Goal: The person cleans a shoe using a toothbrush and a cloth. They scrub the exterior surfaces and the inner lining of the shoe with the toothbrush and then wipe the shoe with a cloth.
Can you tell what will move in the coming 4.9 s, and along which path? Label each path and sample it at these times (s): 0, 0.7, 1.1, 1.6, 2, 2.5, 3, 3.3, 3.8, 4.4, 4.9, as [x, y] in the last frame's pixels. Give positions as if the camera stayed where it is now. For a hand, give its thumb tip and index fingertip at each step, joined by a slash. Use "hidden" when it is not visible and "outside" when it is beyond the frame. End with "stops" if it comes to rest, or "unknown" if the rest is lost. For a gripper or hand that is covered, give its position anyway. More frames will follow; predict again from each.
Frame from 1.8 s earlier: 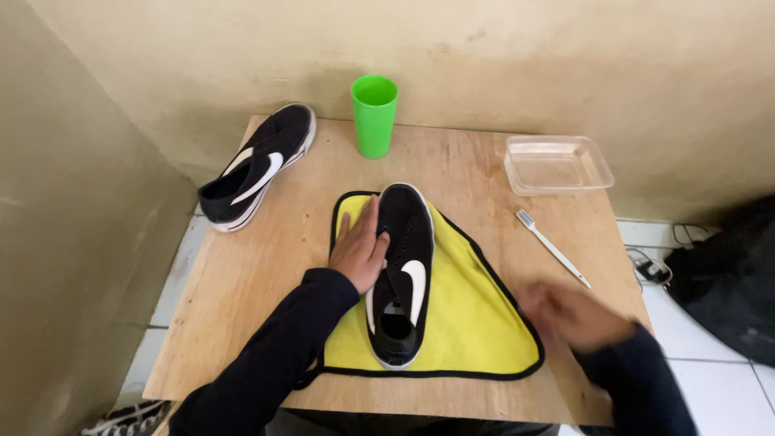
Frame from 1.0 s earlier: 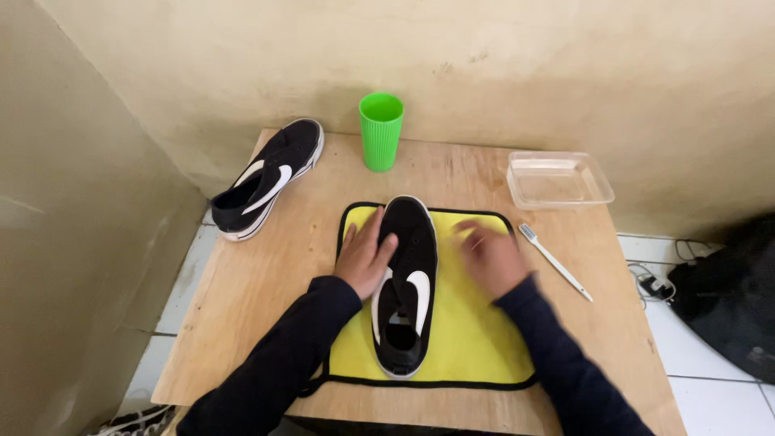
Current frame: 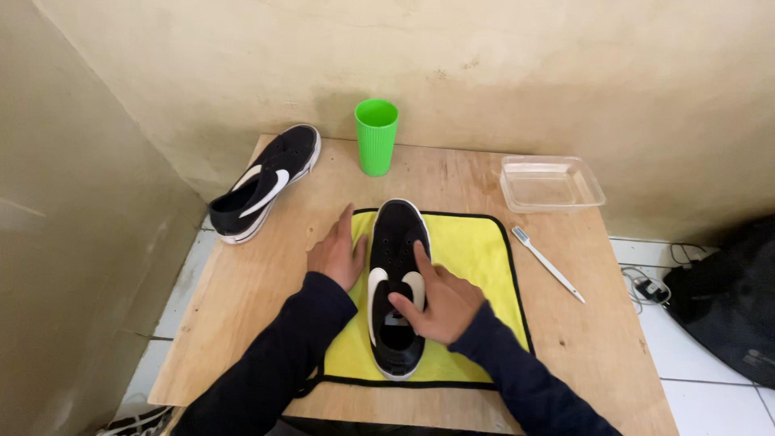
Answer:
black sneaker with white swoosh: [397, 285] [424, 281] stops
yellow cloth with black trim: [441, 262] [380, 292] [396, 329] [396, 313] [403, 292] [487, 272] [481, 271] stops
left hand: [365, 238]/[351, 205] [373, 223]/[360, 189] [399, 271]/[415, 242] [401, 238]/[421, 208] [345, 219]/[329, 203] [421, 272]/[431, 247] [411, 244]/[418, 216] [418, 253]/[436, 223] [425, 291]/[442, 268] [432, 305]/[444, 287] [421, 277]/[429, 265]
right hand: [395, 299]/[419, 244] [449, 298]/[443, 263] [442, 291]/[446, 251] [442, 295]/[443, 254] [448, 291]/[450, 251] [442, 294]/[437, 261] [444, 295]/[437, 255] [446, 294]/[437, 256] [445, 291]/[438, 255] stops

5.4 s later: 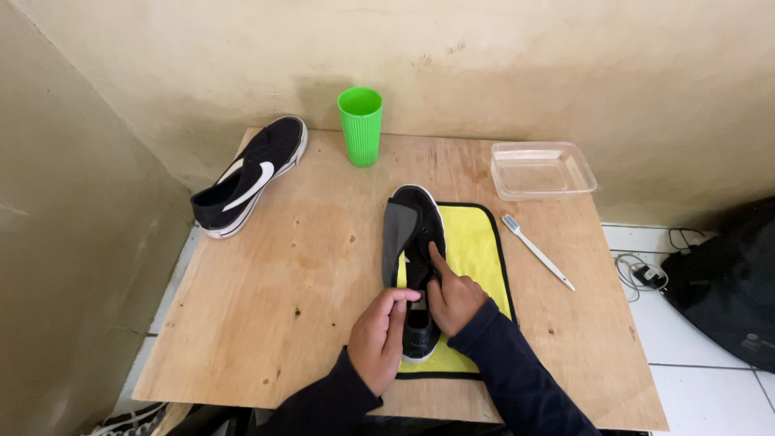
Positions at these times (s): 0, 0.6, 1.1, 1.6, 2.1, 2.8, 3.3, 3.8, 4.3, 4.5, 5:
yellow cloth with black trim: [460, 260] [457, 262] [377, 284] [450, 287] [450, 287] [450, 287] [377, 286] [375, 287] [377, 285] [367, 292] [367, 292]
white toothbrush: [539, 253] [539, 253] [539, 253] [533, 245] [534, 250] [537, 251] [531, 252] [528, 251] [528, 251] [524, 245] [475, 241]
left hand: [399, 301]/[420, 294] [403, 238]/[403, 237] [317, 274]/[317, 253] [426, 302]/[438, 282] [406, 303]/[427, 267] [386, 300]/[373, 253] [344, 319]/[322, 264] [329, 292]/[329, 253] [342, 232]/[346, 217] [385, 240]/[382, 210] [403, 302]/[430, 279]
right hand: [432, 282]/[428, 245] [432, 285]/[426, 247] [431, 282]/[430, 247] [520, 246]/[530, 236] [519, 243]/[525, 237] [440, 259]/[448, 225] [514, 247]/[518, 225] [451, 258]/[450, 233] [482, 244]/[479, 228] [518, 248]/[525, 231] [472, 244]/[470, 229]

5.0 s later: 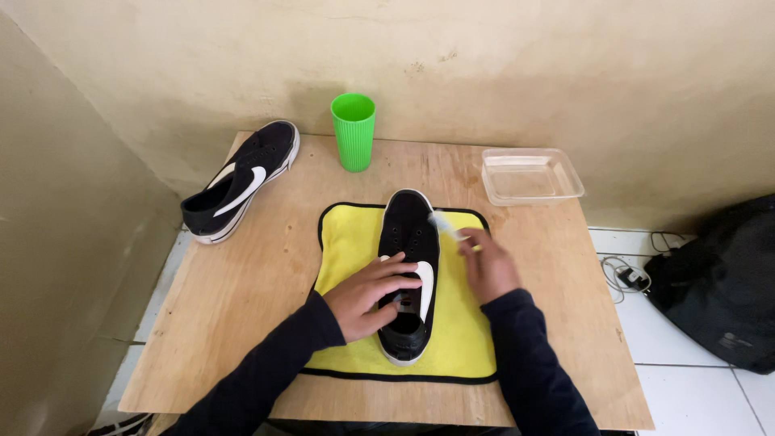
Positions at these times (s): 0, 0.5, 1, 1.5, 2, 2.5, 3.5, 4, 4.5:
black sneaker with white swoosh: [407, 274] [404, 270] [392, 260] [390, 284] [408, 299] stops
white toothbrush: [466, 246] [463, 242] [492, 232] [472, 235] [470, 236] [453, 247] stops
left hand: [395, 306]/[423, 283] [381, 294]/[385, 259] [346, 238]/[367, 224] [372, 204]/[404, 219] [431, 227]/[442, 212] [375, 274]/[374, 231] [403, 239]/[393, 240] [395, 264]/[368, 265] [411, 257]/[411, 239]
right hand: [463, 248]/[461, 233] [457, 251]/[451, 239] [487, 233]/[481, 233] [468, 236]/[454, 238] [465, 236]/[456, 253] [431, 269]/[450, 261] [425, 271]/[441, 255] [442, 261]/[447, 259] [444, 262]/[445, 258]

